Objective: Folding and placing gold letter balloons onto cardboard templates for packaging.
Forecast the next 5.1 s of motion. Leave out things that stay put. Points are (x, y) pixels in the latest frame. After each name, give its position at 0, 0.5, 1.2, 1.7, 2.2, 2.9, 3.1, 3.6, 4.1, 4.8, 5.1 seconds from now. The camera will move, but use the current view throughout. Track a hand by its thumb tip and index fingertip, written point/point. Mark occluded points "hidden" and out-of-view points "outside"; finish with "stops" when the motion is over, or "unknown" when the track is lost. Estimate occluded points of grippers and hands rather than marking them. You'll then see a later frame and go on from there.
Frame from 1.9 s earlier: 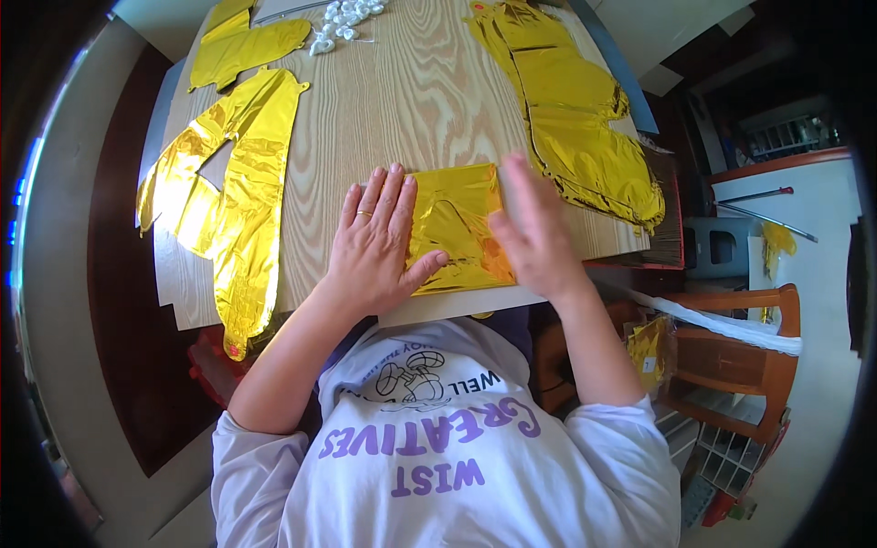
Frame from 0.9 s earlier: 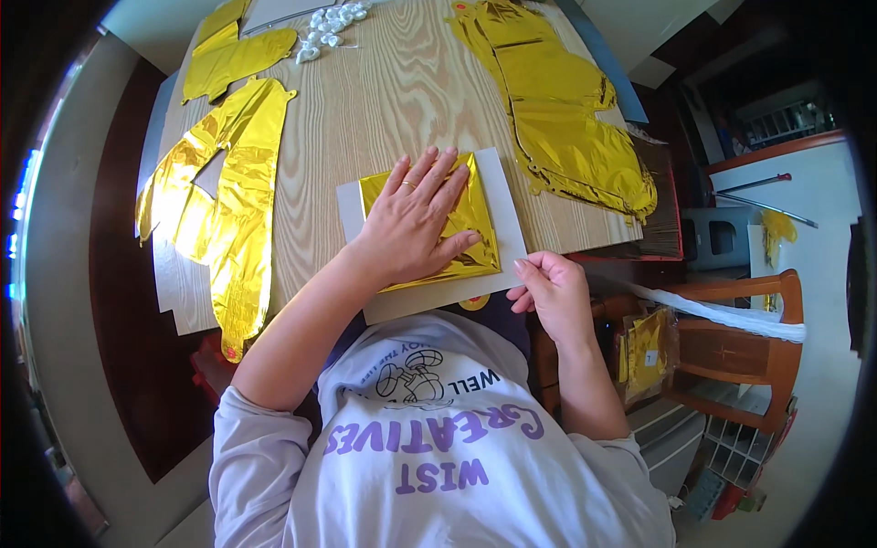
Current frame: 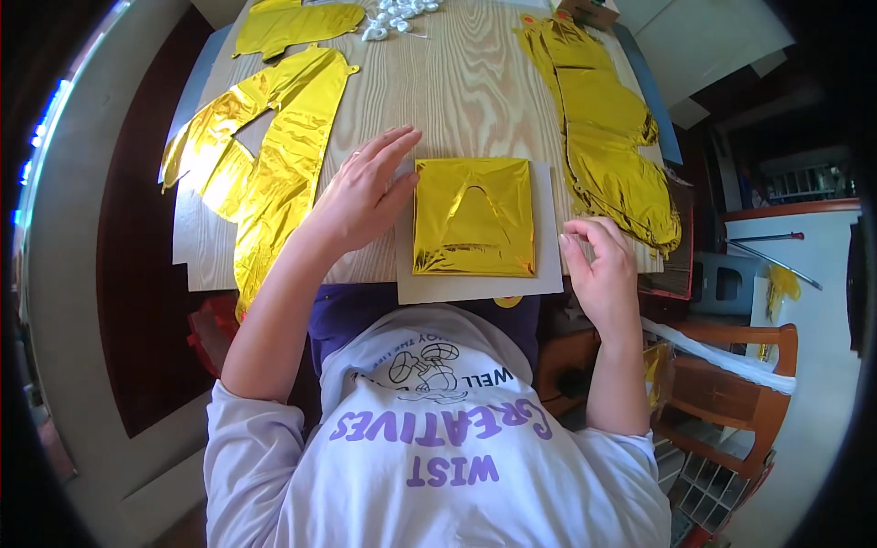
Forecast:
folded gold letter A balloon: (473, 218) (473, 218) (452, 245) (452, 248) (450, 248) (455, 244) (454, 243) (457, 246) (478, 243) (482, 223) (489, 238)
grey cardboard backing card: (478, 232) (478, 232) (459, 254) (457, 257) (459, 257) (460, 252) (457, 252) (462, 255) (475, 254) (482, 261) (492, 286)
left hand: (413, 178)/(417, 135) (455, 191)/(462, 141) (477, 195)/(466, 161) (481, 196)/(459, 191) (479, 194)/(456, 189) (469, 175)/(461, 188) (468, 180)/(461, 184) (471, 186)/(461, 182) (432, 195)/(429, 203) (402, 201)/(411, 140) (497, 260)/(523, 219)
right hand: (566, 235)/(573, 227) (567, 258)/(581, 272) (543, 288)/(546, 270) (526, 294)/(526, 280) (517, 287)/(517, 282) (527, 280)/(523, 273) (527, 282)/(521, 272) (526, 285)/(525, 270) (546, 281)/(544, 264) (561, 288)/(565, 269) (554, 309)/(554, 296)

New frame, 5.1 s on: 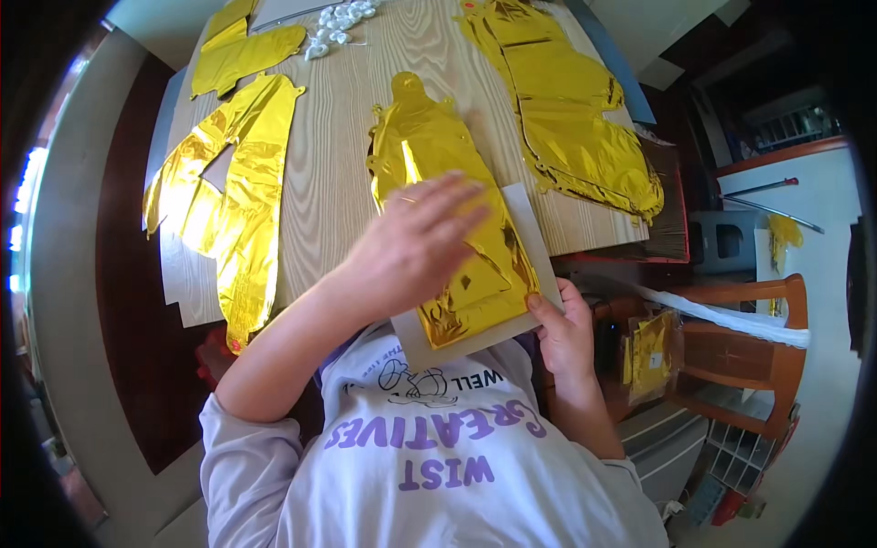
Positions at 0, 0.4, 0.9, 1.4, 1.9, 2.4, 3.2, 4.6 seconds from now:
folded gold letter A balloon: (452, 233) (450, 236) (453, 240) (454, 240) (453, 239) (457, 246) (474, 281) (478, 240)
grey cardboard backing card: (466, 281) (461, 284) (464, 281) (466, 281) (468, 281) (466, 283) (466, 279) (469, 255)
left hand: (461, 255)/(479, 209) (475, 271)/(504, 215) (458, 255)/(488, 208) (464, 255)/(483, 208) unknown
right hand: (534, 295)/(535, 282) (529, 302)/(530, 285) (529, 303)/(529, 282) (533, 297)/(530, 279) (536, 294)/(530, 280) (535, 299)/(527, 286) (578, 327)/(575, 293) (555, 282)/(552, 265)

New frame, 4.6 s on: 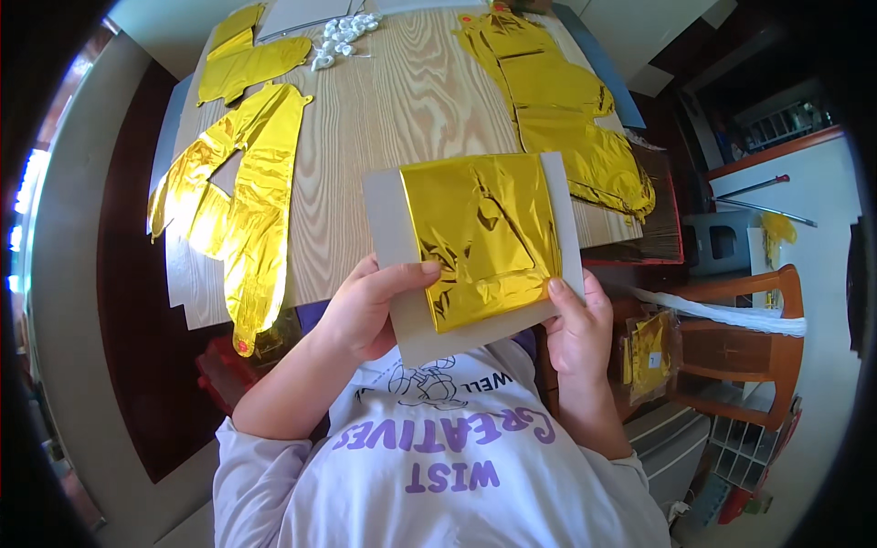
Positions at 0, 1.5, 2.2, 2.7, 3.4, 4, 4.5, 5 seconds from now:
folded gold letter A balloon: (482, 237) (442, 243) (431, 243) (414, 249) (438, 230) (437, 227) (435, 222) (424, 213)
grey cardboard backing card: (474, 252) (437, 252) (429, 253) (416, 261) (433, 241) (622, 180) (425, 184) (416, 183)
left hand: (431, 263)/(452, 247) (463, 264)/(431, 186) (448, 257)/(403, 187) (413, 279)/(363, 213) (450, 235)/(424, 171) (442, 232)/(418, 174) (436, 227)/(414, 175) (361, 177)/(365, 136)
right hand: (555, 276)/(551, 261) (515, 251)/(534, 207) (439, 244)/(445, 179) (439, 241)/(445, 179) (514, 278)/(505, 286) (684, 238)/(676, 235) (504, 212)/(513, 212) (449, 171)/(436, 138)

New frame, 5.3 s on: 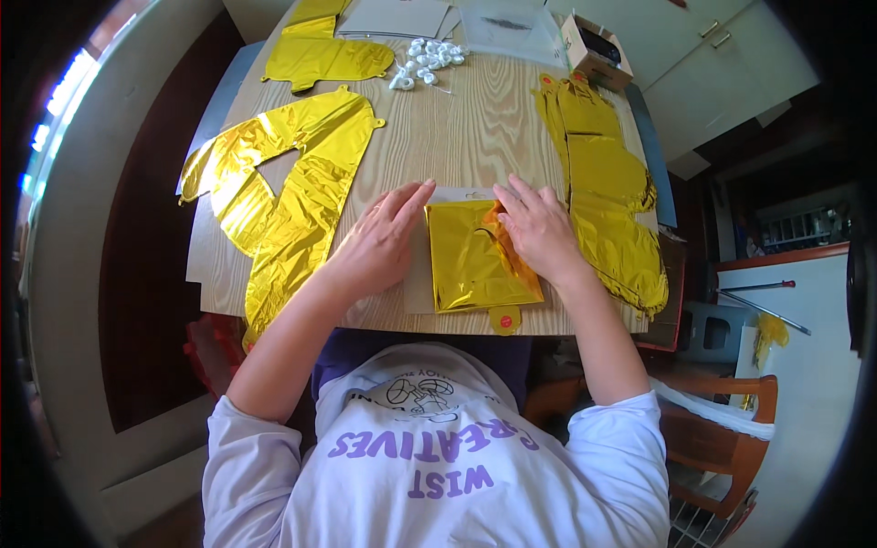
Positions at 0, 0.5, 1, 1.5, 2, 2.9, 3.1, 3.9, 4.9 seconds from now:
folded gold letter A balloon: (480, 256) (473, 249) (475, 250) (474, 249) (474, 248) (477, 242) (485, 230) (483, 249) (485, 245)
small white ribbon roll: hidden hidden hidden hidden hidden (559, 245) (511, 312) hidden hidden
left hand: (405, 242)/(437, 193) (436, 299)/(442, 278) (425, 301)/(429, 281) (430, 299)/(445, 275) (433, 286)/(450, 259) (423, 280)/(448, 255) (425, 236)/(443, 220) (424, 229)/(443, 217) (422, 261)/(449, 242)
right hand: (505, 217)/(501, 188) (506, 220)/(502, 189) (508, 221)/(503, 189) (508, 221)/(503, 189) (508, 211)/(503, 184) (556, 243)/(557, 239) (533, 299)/(531, 290) (499, 334)/(490, 299) (539, 260)/(548, 230)

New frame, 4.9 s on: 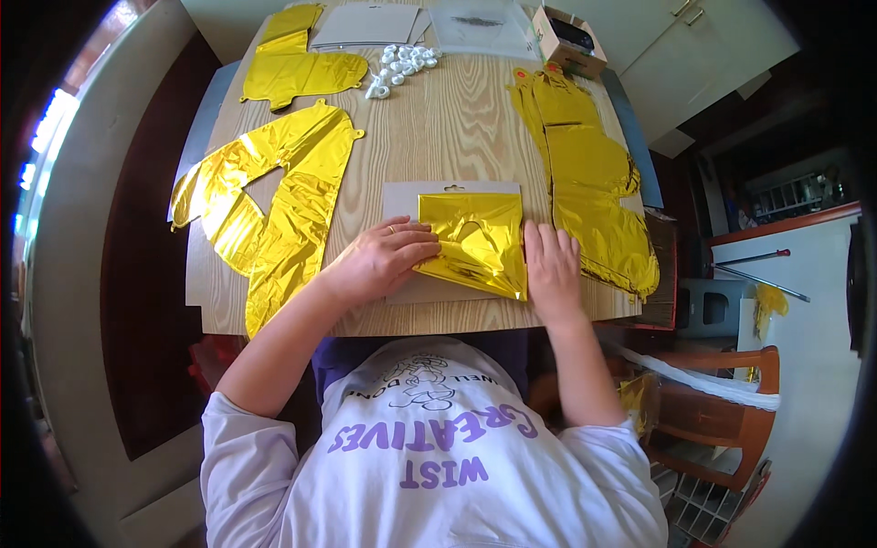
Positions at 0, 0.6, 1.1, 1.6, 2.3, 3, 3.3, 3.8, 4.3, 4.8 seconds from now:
folded gold letter A balloon: (471, 244) (476, 237) (455, 259) (442, 256) (425, 253) (417, 250) (424, 253) stops
grey cardboard backing card: (454, 242) (454, 239) (423, 257) (414, 253) stops
left hand: (411, 265)/(436, 244) (413, 267)/(442, 242) (452, 280)/(448, 210) (447, 260)/(446, 204) (449, 253)/(474, 212) (382, 225)/(393, 184) (401, 240)/(410, 190) (411, 262)/(413, 200) (400, 257)/(385, 190) (413, 260)/(395, 195)
right hand: (526, 253)/(532, 223) (518, 196)/(523, 180) (493, 216)/(491, 198) (475, 308)/(483, 322) (466, 305)/(479, 291) (435, 263)/(457, 207) (435, 262)/(448, 210) (451, 247)/(469, 190) unknown

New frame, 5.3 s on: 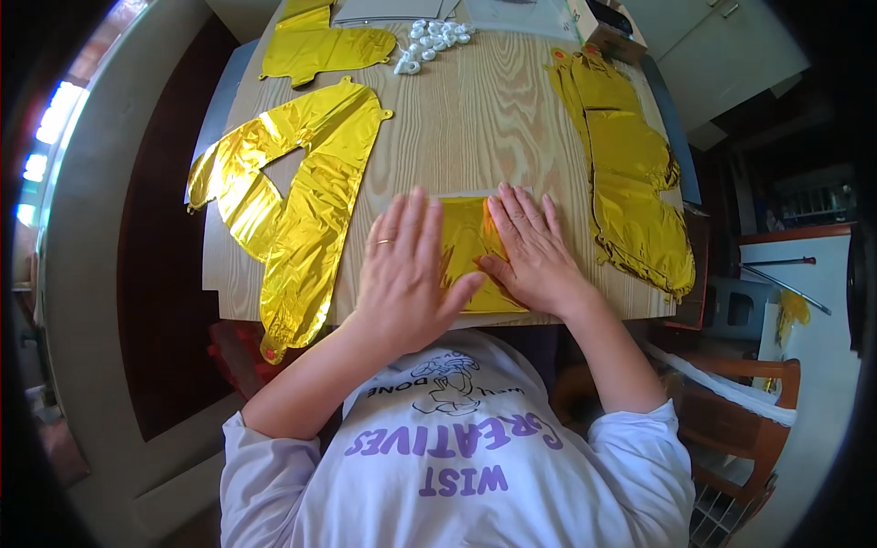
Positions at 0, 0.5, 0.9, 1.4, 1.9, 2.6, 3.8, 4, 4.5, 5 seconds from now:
folded gold letter A balloon: (466, 256) (466, 256) (466, 256) (466, 256) (466, 256) (466, 256) (466, 256) (466, 256) (492, 319) (493, 311)
grey cardboard backing card: (462, 258) (462, 258) (462, 258) (462, 258) (462, 258) (462, 258) (462, 258) (462, 258) (489, 340) (492, 327)
clear plastic packaging bag: (518, 14) (518, 14) (518, 14) (512, 9) (516, 8) (499, 138) (500, 119) (490, 129) (480, 163) (474, 173)
left hand: (474, 277)/(431, 201) (476, 288)/(438, 217) (482, 287)/(443, 218) (488, 291)/(473, 243) (482, 280)/(472, 236) (457, 139)/(468, 104) (480, 134)/(497, 103) (437, 118)/(448, 100) (446, 182)/(455, 173) (450, 204)/(448, 198)
right hand: (483, 259)/(497, 198) (481, 270)/(492, 206) (524, 123)/(520, 109) (514, 23)/(531, 24) (538, 11)/(541, 14) (542, 151)/(553, 156) (523, 103)/(531, 110) (525, 150)/(536, 149) (515, 267)/(527, 238) (510, 342)/(504, 322)

